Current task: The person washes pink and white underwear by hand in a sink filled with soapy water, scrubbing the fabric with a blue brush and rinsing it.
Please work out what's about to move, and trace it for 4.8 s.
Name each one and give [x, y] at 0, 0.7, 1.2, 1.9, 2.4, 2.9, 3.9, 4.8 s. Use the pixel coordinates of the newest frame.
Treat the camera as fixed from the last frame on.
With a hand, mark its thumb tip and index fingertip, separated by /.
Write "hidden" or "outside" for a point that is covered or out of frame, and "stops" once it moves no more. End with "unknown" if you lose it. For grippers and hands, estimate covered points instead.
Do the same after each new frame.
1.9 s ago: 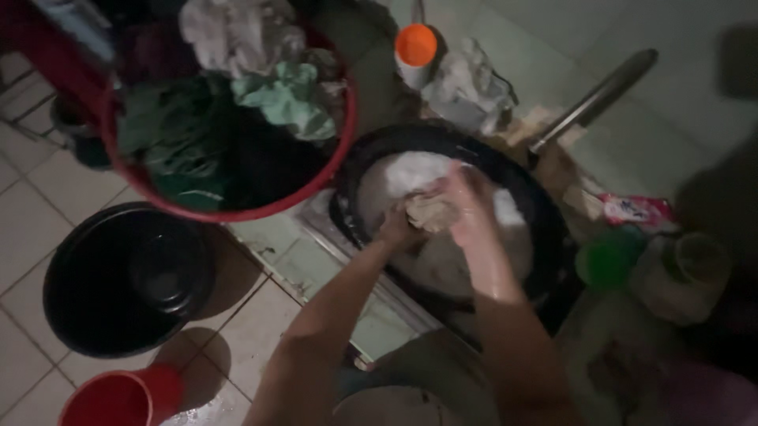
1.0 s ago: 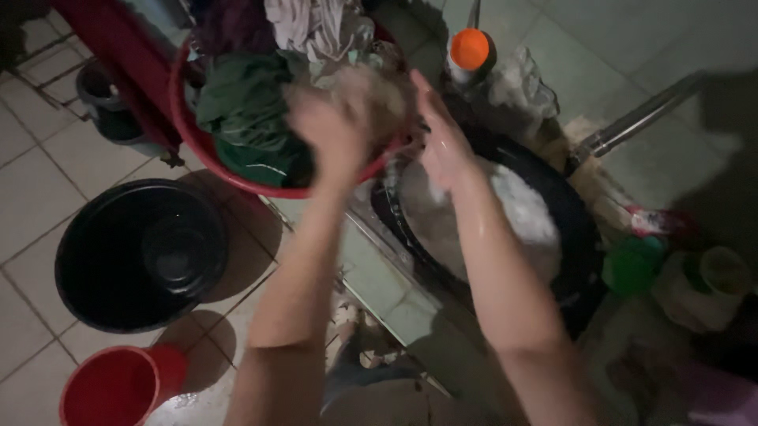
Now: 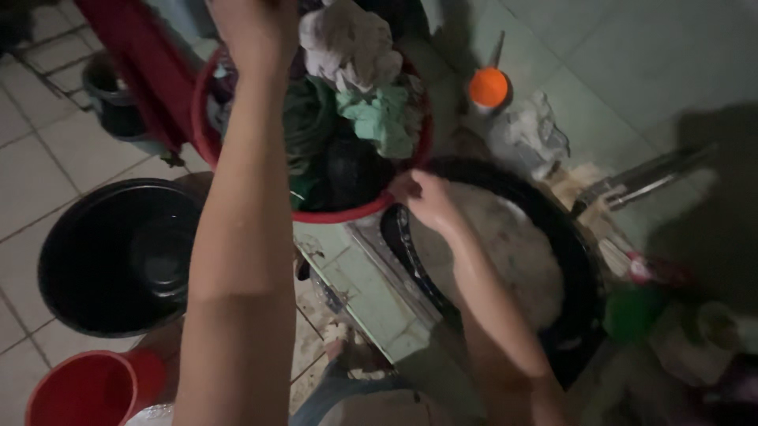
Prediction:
beige garment: [312, 95] [280, 58] stops
pink and white underwear: [400, 189] [522, 259] [575, 244] [492, 250] [515, 239] [531, 218] [496, 230] [499, 236]
right hand: [401, 194]/[400, 186] [557, 264]/[554, 255] [667, 246]/[673, 248] [500, 257]/[497, 243] [517, 236]/[518, 230] [623, 243]/[611, 243] [541, 212]/[550, 210] [543, 211]/[547, 222]

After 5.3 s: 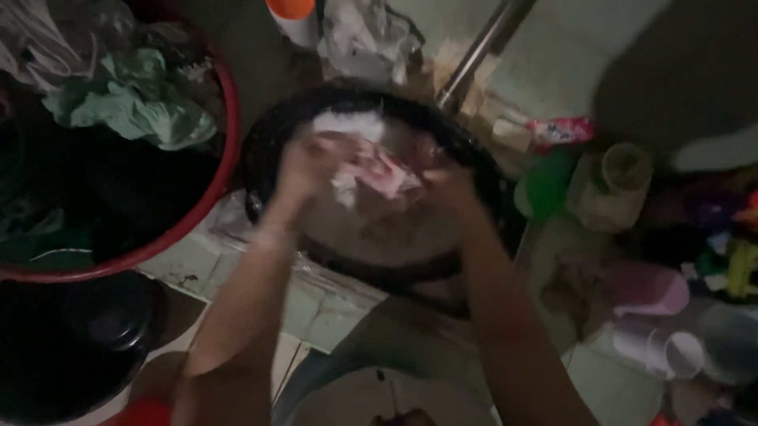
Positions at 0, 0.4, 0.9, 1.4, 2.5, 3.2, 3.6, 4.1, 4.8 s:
pink and white underwear: [379, 175] [389, 167] [393, 178] [410, 209] [400, 205] [397, 210] [352, 215] [301, 216] [344, 210]
blue scrub brush: hidden hidden hidden hidden hidden hidden [417, 200] [370, 217] [244, 252]
left hand: [349, 148]/[351, 149] [400, 174]/[395, 165] [408, 147]/[405, 109] [419, 152]/[425, 136] [389, 216]/[380, 200] [396, 202]/[386, 196] [278, 190]/[289, 191] [236, 213]/[281, 207] [237, 232]/[260, 219]
right hand: [425, 174]/[438, 175] [399, 181]/[410, 175] [420, 154]/[420, 140] [427, 171]/[443, 122] [418, 180]/[425, 176] [434, 202]/[437, 198] [413, 218]/[418, 189] [374, 239]/[369, 198] [281, 221]/[289, 197]

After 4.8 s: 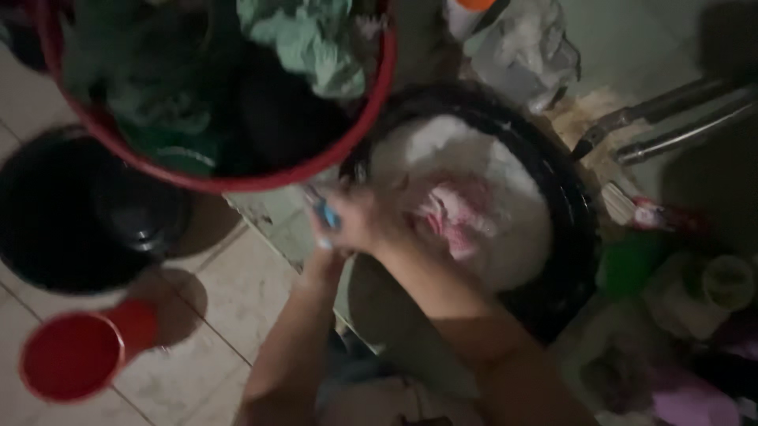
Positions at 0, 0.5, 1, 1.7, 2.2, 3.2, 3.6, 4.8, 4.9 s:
pink and white underwear: [441, 215] [388, 227] [430, 222] [607, 259] [538, 243] [538, 256] [528, 230] [444, 232] [410, 218]
blue scrub brush: [328, 214] [444, 224] [507, 188] hidden hidden hidden hidden [379, 192] [469, 199]
left hand: [332, 194]/[355, 189] [342, 188]/[358, 188] [402, 171]/[435, 199] [613, 130]/[623, 119] [518, 189]/[520, 144] [510, 232]/[519, 213] [512, 172]/[508, 186] [349, 206]/[362, 195] [345, 204]/[352, 191]
right hand: [376, 200]/[390, 180] [420, 203]/[440, 199] [466, 211]/[484, 193] outside [612, 250]/[624, 234] [623, 251]/[615, 247] [606, 235]/[601, 238] [409, 202]/[414, 183] [441, 197]/[445, 187]

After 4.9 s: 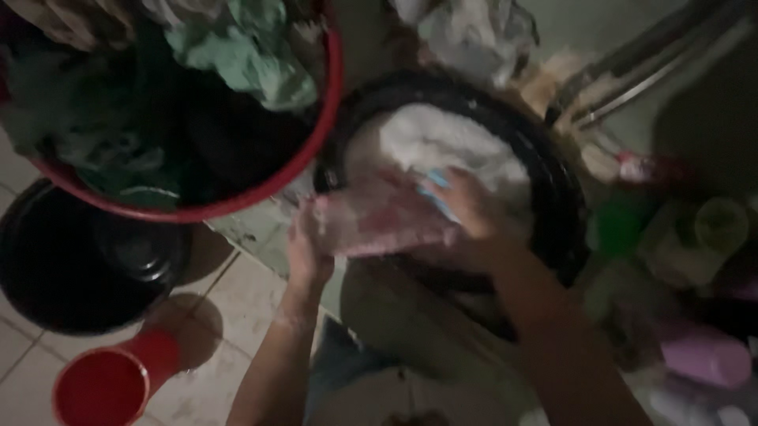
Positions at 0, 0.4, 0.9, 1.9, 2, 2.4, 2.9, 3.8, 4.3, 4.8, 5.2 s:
pink and white underwear: [379, 219] [374, 226] [428, 170] [423, 209] [415, 207] [381, 213] [355, 223] [471, 210] [511, 215] [413, 221] [425, 190]
blue scrub brush: [436, 189] [427, 210] [514, 166] [516, 206] [506, 208] [429, 202] [359, 196] [500, 249] stops
pale soap bar: [599, 162] [599, 162] [599, 162] [599, 162] [599, 162] [599, 162] [599, 162] [599, 162] [599, 162] [599, 162] [576, 170]
left hand: [308, 216]/[315, 201] [305, 197]/[322, 193] [400, 103]/[400, 102] [340, 170]/[353, 200] [347, 177]/[359, 202] [357, 215]/[364, 213] [324, 220]/[342, 211] [446, 140]/[452, 152] [468, 180]/[467, 170] [464, 194]/[472, 190] [452, 161]/[461, 153]
right hand: [406, 192]/[411, 180] [408, 193]/[426, 179] [491, 175]/[526, 162] [517, 225]/[513, 208] [487, 212]/[501, 184] [390, 220]/[397, 202] [365, 224]/[368, 202] [575, 210]/[575, 199] [571, 180]/[572, 174] [502, 204]/[493, 197] [568, 190]/[575, 162]

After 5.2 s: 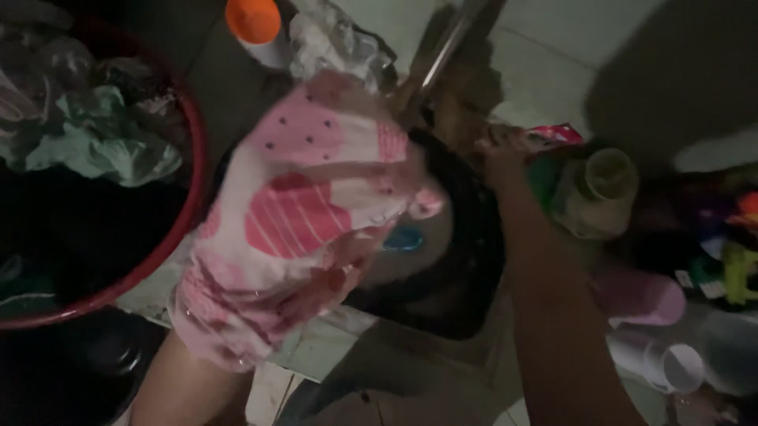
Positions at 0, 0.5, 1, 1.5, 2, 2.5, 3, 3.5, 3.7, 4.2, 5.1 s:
pink and white underwear: [302, 219] [341, 216] [336, 243] [334, 235] [309, 224] [337, 202] [337, 235] [355, 228] [390, 235] [422, 243] [354, 211]
pale soap bar: [486, 144] hidden hidden hidden hidden hidden hidden hidden [464, 142] [472, 146] [487, 152]
left hand: [318, 183]/[326, 172] [338, 210]/[345, 200] [358, 229]/[365, 220] [360, 218]/[369, 210] [345, 193]/[352, 183] [347, 188]/[352, 178] [370, 197]/[375, 188] [389, 211]/[395, 201] [406, 220]/[414, 211] [367, 232]/[372, 222] [380, 193]/[387, 184]
right hand: [485, 165]/[481, 137] [423, 180]/[423, 160] [335, 223]/[341, 195] [332, 224]/[336, 194] [315, 219]/[316, 187] [356, 195]/[358, 176] [354, 190]/[356, 157] [370, 228]/[365, 198] [448, 176]/[454, 147] [459, 214]/[461, 204] [346, 197]/[365, 177]

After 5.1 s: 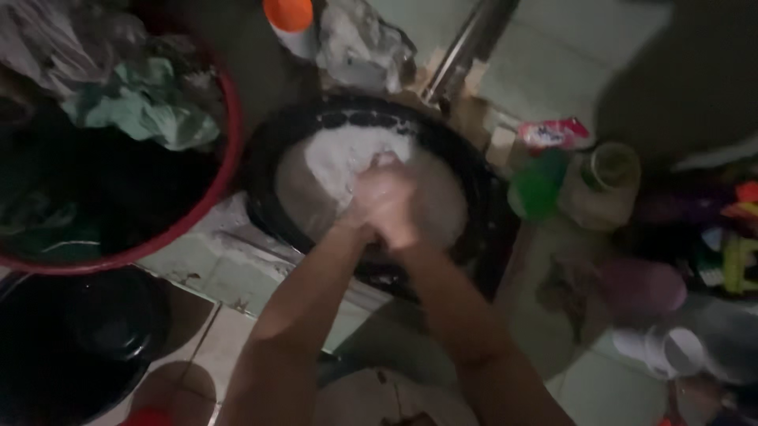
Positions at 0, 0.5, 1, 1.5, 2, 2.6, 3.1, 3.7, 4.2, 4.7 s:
pink and white underwear: [377, 189] [465, 183] [408, 172] [411, 188] [401, 203] [418, 126] [364, 194] [349, 210] [352, 212] [439, 182]
blue scrub brush: [428, 232] [428, 232] [428, 232] [428, 232] [428, 232] [428, 232] [380, 214] [315, 191] [415, 169] [488, 108]
left hand: [401, 174]/[408, 168] [389, 215]/[381, 208] [404, 136]/[421, 151] [388, 147]/[413, 157] [398, 148]/[404, 157] [348, 20]/[356, 43] [285, 204]/[286, 211] [267, 207]/[280, 216] [266, 186]/[278, 180] [347, 218]/[350, 203]
right hand: [372, 173]/[390, 156] [459, 154]/[460, 144] [437, 171]/[440, 146] [413, 171]/[421, 147] [436, 204]/[436, 181] [466, 74]/[497, 85] [401, 251]/[409, 242] [321, 202]/[333, 183] [401, 180]/[410, 162] [491, 161]/[494, 130]

